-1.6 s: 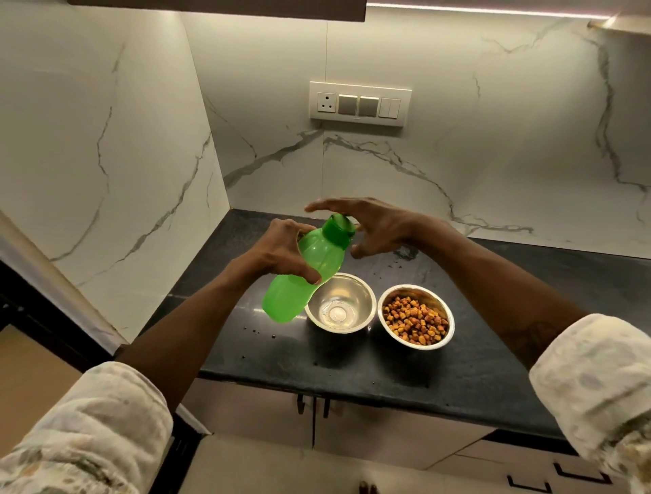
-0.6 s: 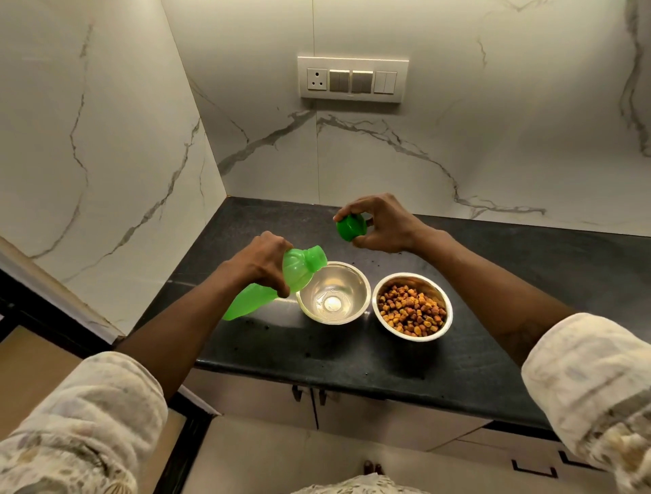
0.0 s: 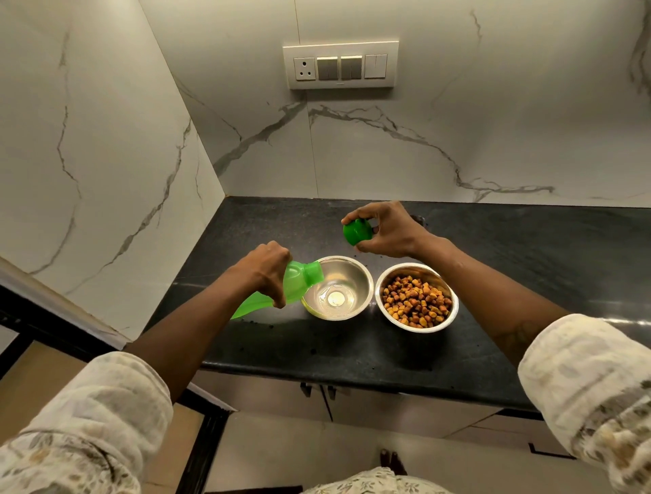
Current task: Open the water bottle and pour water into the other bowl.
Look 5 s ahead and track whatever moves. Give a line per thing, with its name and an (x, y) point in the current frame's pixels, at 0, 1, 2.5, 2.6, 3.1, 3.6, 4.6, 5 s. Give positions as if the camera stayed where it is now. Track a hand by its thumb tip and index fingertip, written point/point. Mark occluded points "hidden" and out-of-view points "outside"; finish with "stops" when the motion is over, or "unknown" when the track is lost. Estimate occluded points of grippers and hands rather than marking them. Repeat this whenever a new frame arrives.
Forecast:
green plastic water bottle: (267, 288) (256, 283) (234, 253) (231, 251) (223, 238) (215, 227) (210, 212) (214, 213)
left hand: (285, 307)/(278, 279) (279, 302)/(278, 269) (255, 279)/(252, 243) (254, 276)/(251, 240) (246, 265)/(247, 221) (239, 255)/(240, 212) (236, 246)/(238, 199) (240, 247)/(240, 203)

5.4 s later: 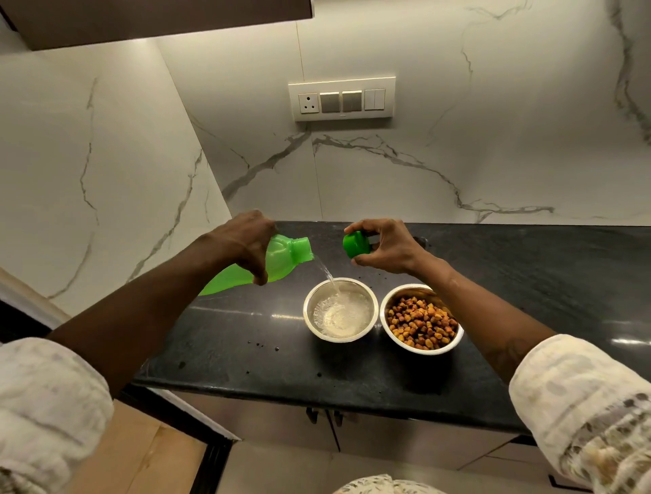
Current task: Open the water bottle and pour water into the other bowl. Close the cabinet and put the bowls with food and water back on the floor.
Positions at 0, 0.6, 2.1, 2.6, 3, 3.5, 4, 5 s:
green plastic water bottle: (249, 267) (296, 281) (367, 224) (401, 212) (421, 207) (422, 216) (422, 223) (422, 223)
green bottle cap: (356, 243) (343, 223) (402, 178) (417, 165) (430, 166) (430, 176) stops
left hand: (267, 287)/(264, 251) (315, 284)/(316, 248) (389, 224)/(379, 194) (415, 209)/(404, 191) (434, 206)/(420, 190) (433, 220)/(415, 195) (439, 207)/(415, 160) outside
right hand: (355, 259)/(350, 231) (352, 240)/(336, 209) (388, 173)/(395, 170) (414, 173)/(412, 152) (426, 178)/(425, 158) (434, 189)/(433, 167) (443, 187)/(456, 155) outside

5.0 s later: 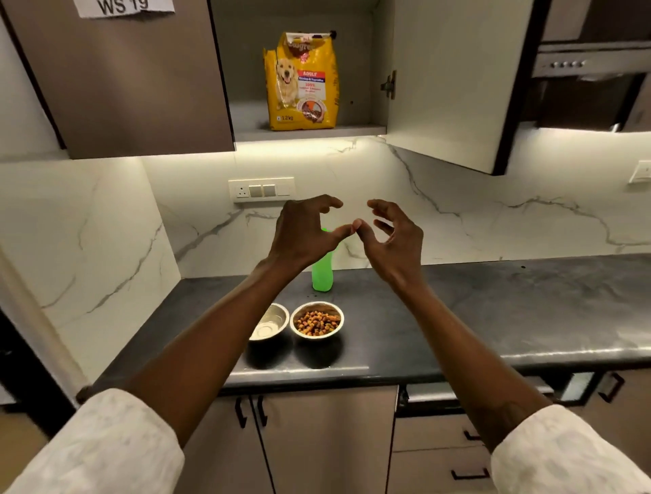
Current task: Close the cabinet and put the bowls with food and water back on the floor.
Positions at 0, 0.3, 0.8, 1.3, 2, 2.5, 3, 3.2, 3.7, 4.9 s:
brown cabinet door with instruction sheet: (463, 76) (463, 76) (442, 46) (377, 40) (323, 52) (322, 57) (319, 64) (314, 66) (307, 82) hidden
left hand: (361, 222)/(344, 200) (435, 199)/(414, 184) (464, 162)/(453, 155) (360, 170)/(354, 157) (234, 159)/(225, 141) (231, 155)/(231, 135) (242, 154)/(236, 132) (243, 156)/(236, 133) (242, 186)/(236, 161) (246, 333)/(245, 330)
right hand: (361, 220)/(374, 201) (438, 197)/(455, 179) (484, 156)/(507, 142) (374, 157)/(382, 144) (244, 150)/(248, 144) (244, 149)/(250, 129) (256, 146)/(252, 131) (255, 147)/(252, 131) (255, 177)/(258, 159) (335, 308)/(342, 309)

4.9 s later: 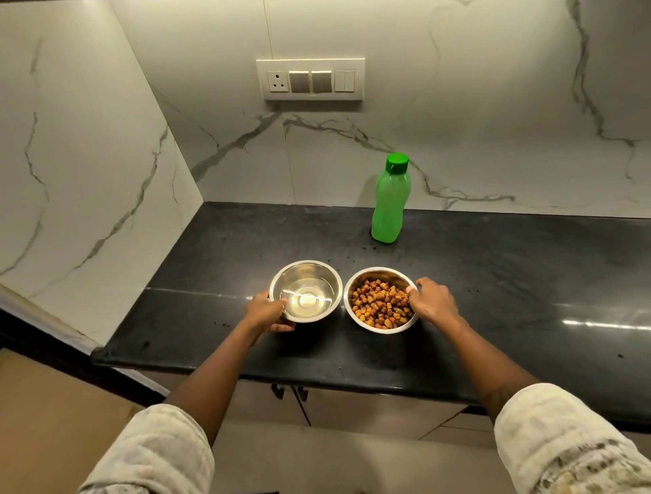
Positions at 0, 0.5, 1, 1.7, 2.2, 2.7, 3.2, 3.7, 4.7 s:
steel water bowl: (306, 291) (285, 304) (144, 385) outside outside outside outside outside outside
steel bowl of kibble: (381, 300) (363, 300) (228, 330) outside outside outside outside outside outside
left hand: (284, 308)/(284, 300) (266, 342)/(266, 323) (123, 442)/(117, 418) outside outside outside outside outside outside
right hand: (411, 289)/(418, 286) (395, 292)/(392, 290) (257, 307)/(256, 311) (15, 413)/(22, 411) outside outside outside outside outside

